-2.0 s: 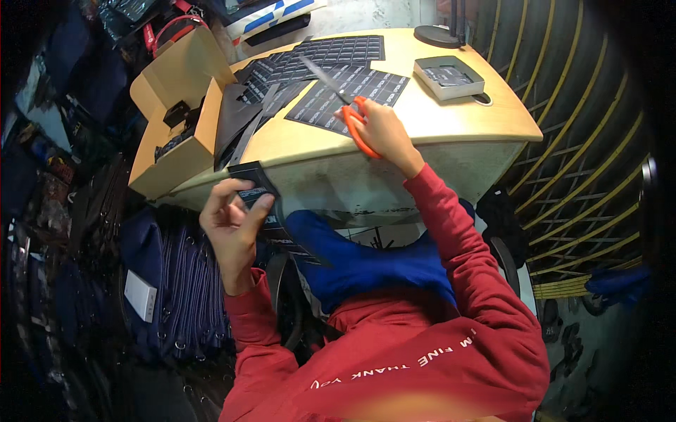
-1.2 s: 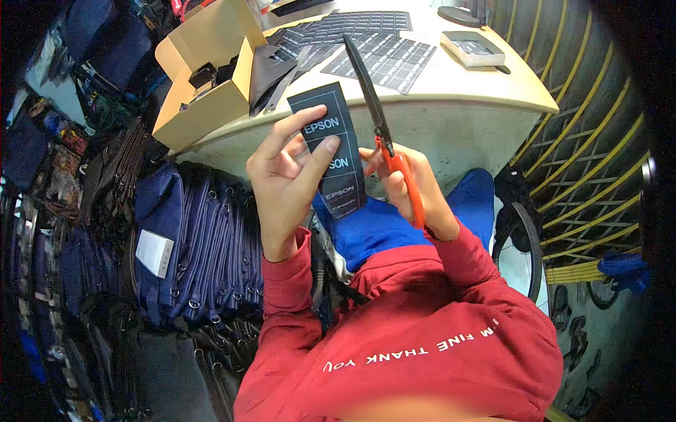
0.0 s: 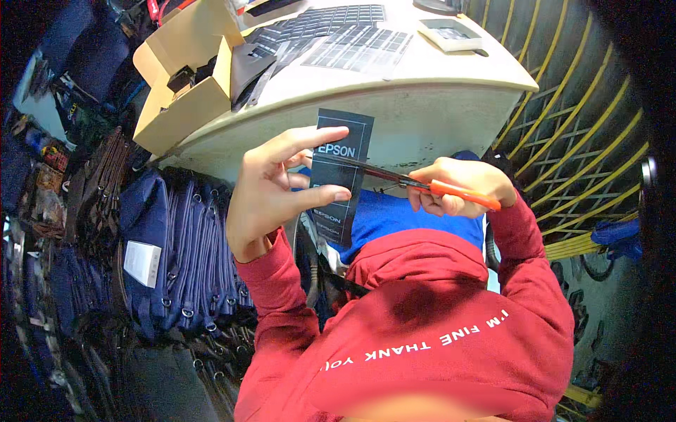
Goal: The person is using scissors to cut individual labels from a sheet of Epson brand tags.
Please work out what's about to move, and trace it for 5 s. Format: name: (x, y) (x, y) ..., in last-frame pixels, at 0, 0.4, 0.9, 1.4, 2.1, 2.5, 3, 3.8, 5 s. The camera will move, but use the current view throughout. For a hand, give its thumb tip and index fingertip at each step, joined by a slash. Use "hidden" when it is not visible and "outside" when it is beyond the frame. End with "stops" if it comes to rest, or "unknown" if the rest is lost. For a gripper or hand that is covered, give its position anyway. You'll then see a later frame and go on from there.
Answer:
orange-handled scissors: (412, 185) (408, 182) (409, 185) (408, 187) (410, 187) (445, 181) (435, 103) (471, 40) (409, 103)
black Epson label strip: (338, 179) (338, 176) (337, 180) (337, 181) (339, 183) (334, 202) (372, 205) (353, 179) (347, 149)
single cut Epson label: hidden hidden hidden hidden hidden (342, 137) (400, 130) hidden hidden
left hand: (340, 199)/(336, 132) (343, 197)/(341, 133) (340, 200)/(340, 138) (338, 202)/(340, 139) (338, 203)/(341, 140) (339, 200)/(342, 135) (375, 208)/(386, 147) (355, 174)/(350, 121) (363, 155)/(347, 109)
right hand: (430, 205)/(427, 207) (422, 206)/(429, 208) (423, 207)/(438, 202) (425, 204)/(434, 211) (414, 209)/(445, 204) (449, 209)/(455, 208) (414, 125)/(418, 131) (458, 45)/(455, 53) (387, 145)/(385, 129)

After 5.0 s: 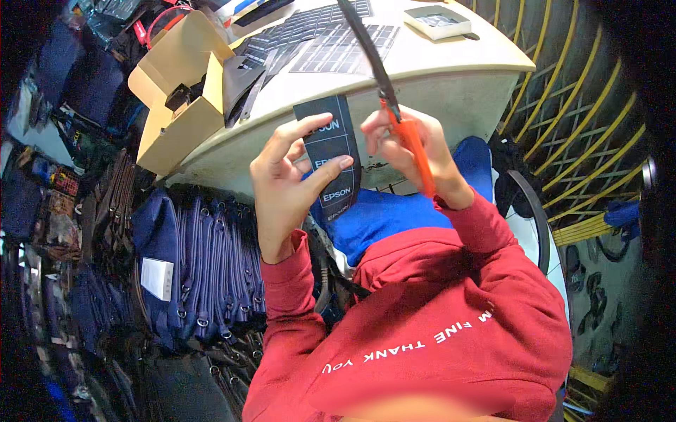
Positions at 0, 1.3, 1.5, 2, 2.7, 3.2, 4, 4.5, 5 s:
orange-handled scissors: (391, 103) (412, 180) (412, 181) (409, 183) (411, 185) (410, 185) (410, 186) (419, 188) (419, 127)
black Epson label strip: (332, 158) (338, 187) (338, 187) (335, 187) (336, 188) (336, 189) (333, 190) (325, 211) (357, 220)
single cut Epson label: hidden hidden hidden hidden hidden hidden hidden (334, 150) (379, 169)
left hand: (349, 163)/(327, 118) (348, 208)/(346, 145) (349, 207)/(344, 143) (347, 208)/(343, 144) (347, 207)/(345, 145) (345, 210)/(344, 146) (338, 216)/(338, 150) (338, 210)/(336, 144) (367, 223)/(382, 163)
right hand: (372, 150)/(370, 132) (439, 205)/(433, 205) (438, 208)/(433, 208) (438, 213)/(427, 212) (423, 208)/(435, 207) (419, 204)/(438, 206) (421, 203)/(447, 205) (431, 209)/(451, 209) (409, 164)/(403, 163)

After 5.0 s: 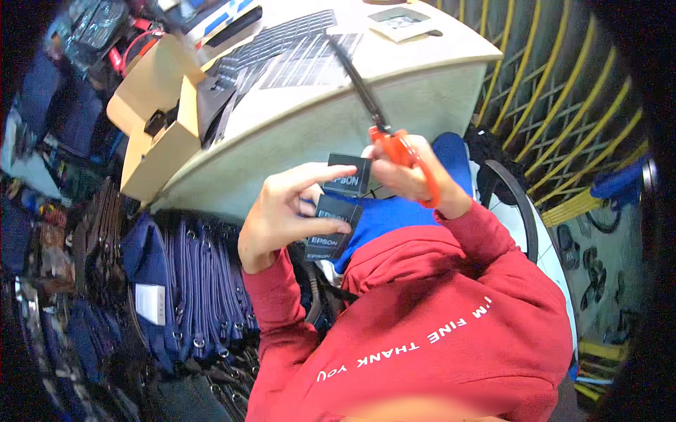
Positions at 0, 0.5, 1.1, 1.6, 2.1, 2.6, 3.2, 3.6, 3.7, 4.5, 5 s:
orange-handled scissors: (382, 129) (406, 16) (394, 40) (341, 103) (359, 138) (354, 201) (353, 209) stops
black Epson label strip: (332, 227) (328, 220) (313, 195) (310, 175) (277, 172) (251, 201) (277, 212) stops
single cut Epson label: (348, 175) (385, 33) hidden hidden hidden hidden hidden hidden hidden hidden hidden
left hand: (342, 228)/(349, 169) (336, 218)/(339, 159) (323, 189)/(306, 132) (326, 178)/(281, 114) (294, 185)/(267, 135) (267, 218)/(244, 161) (287, 234)/(281, 177) (290, 232)/(283, 174) (290, 233)/(284, 174) stops
right hand: (376, 167)/(371, 166) (392, 32)/(396, 41) (385, 54)/(384, 59) (316, 149)/(318, 133) (352, 176)/(354, 164) (368, 230)/(361, 216) (372, 230)/(373, 231) (371, 233)/(374, 232) (371, 232)/(373, 233) (360, 223)/(382, 233) (359, 225)/(380, 234)

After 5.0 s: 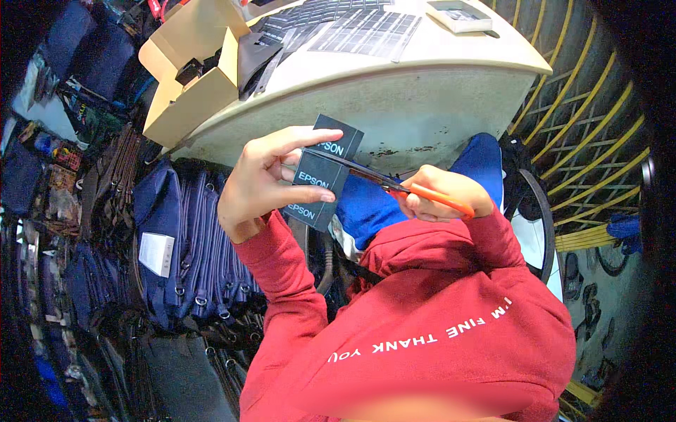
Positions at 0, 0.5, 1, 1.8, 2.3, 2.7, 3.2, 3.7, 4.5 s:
orange-handled scissors: (393, 185) (392, 184) (415, 157) (465, 1) (462, 21) (379, 79) (401, 82) (376, 152) (377, 156)
black Epson label strip: (322, 173) (319, 174) (310, 183) (348, 180) (349, 158) (351, 143) (344, 109) (279, 81) (321, 91)
single cut Epson label: hidden hidden (324, 125) (444, 14) hidden hidden hidden hidden hidden
left hand: (327, 200)/(333, 134) (327, 199)/(331, 133) (324, 186)/(327, 121) (360, 181)/(363, 107) (362, 157)/(353, 97) (363, 136)/(337, 84) (354, 129)/(342, 97) (303, 100)/(270, 69) (344, 120)/(319, 74)
right hand: (400, 201)/(416, 215) (396, 201)/(413, 214) (412, 184)/(429, 186) (447, 14)/(453, 25) (450, 33)/(452, 45) (368, 123)/(365, 111) (383, 111)/(376, 111) (377, 173)/(369, 181) (391, 183)/(363, 179)

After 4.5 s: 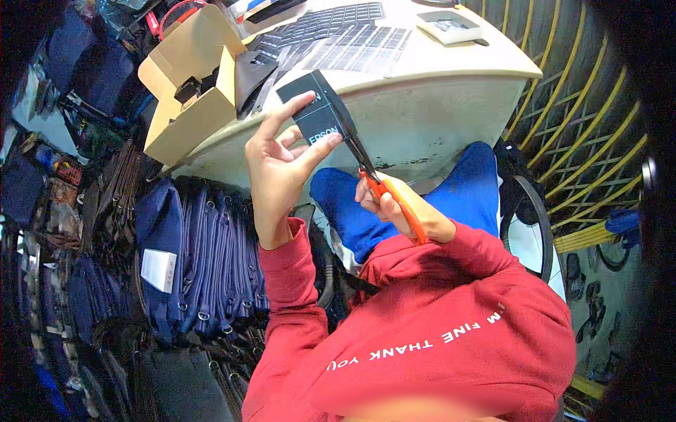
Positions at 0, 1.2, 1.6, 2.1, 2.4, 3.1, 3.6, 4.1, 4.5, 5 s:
orange-handled scissors: (371, 173) (370, 174) (370, 176) (369, 176) (371, 173) (376, 167) (378, 166) (379, 168) (379, 169) (388, 158)
black Epson label strip: (315, 112) hidden (311, 110) (312, 109) (319, 112) (340, 122) (342, 121) (341, 122) (340, 123) (331, 119)
right hand: (384, 199)/(358, 196) (375, 184)/(373, 209) (370, 189)/(376, 213) (369, 196)/(376, 213) (379, 191)/(370, 209) (381, 183)/(376, 206) (381, 180)/(380, 206) (377, 183)/(383, 206) (375, 183)/(387, 209) (395, 178)/(389, 195)

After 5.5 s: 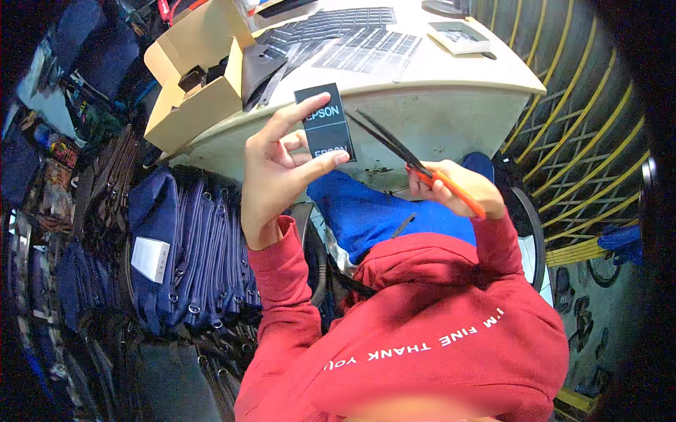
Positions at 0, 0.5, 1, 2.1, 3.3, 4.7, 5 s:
orange-handled scissors: (420, 169) (419, 180) (416, 182) (423, 180) (440, 178) hidden (464, 154)
black Epson label strip: (325, 124) (358, 159) (357, 162) (346, 178) hidden hidden hidden
left hand: (343, 159)/(327, 100) (355, 198)/(365, 132) (353, 203)/(364, 137) (352, 192)/(360, 133) (435, 33)/(425, 17) (340, 97)/(340, 79) (426, 91)/(414, 63)
right hand: (424, 186)/(421, 190) (428, 199)/(438, 203) (426, 199)/(443, 201) (431, 197)/(454, 200) (441, 180)/(452, 204) unknown

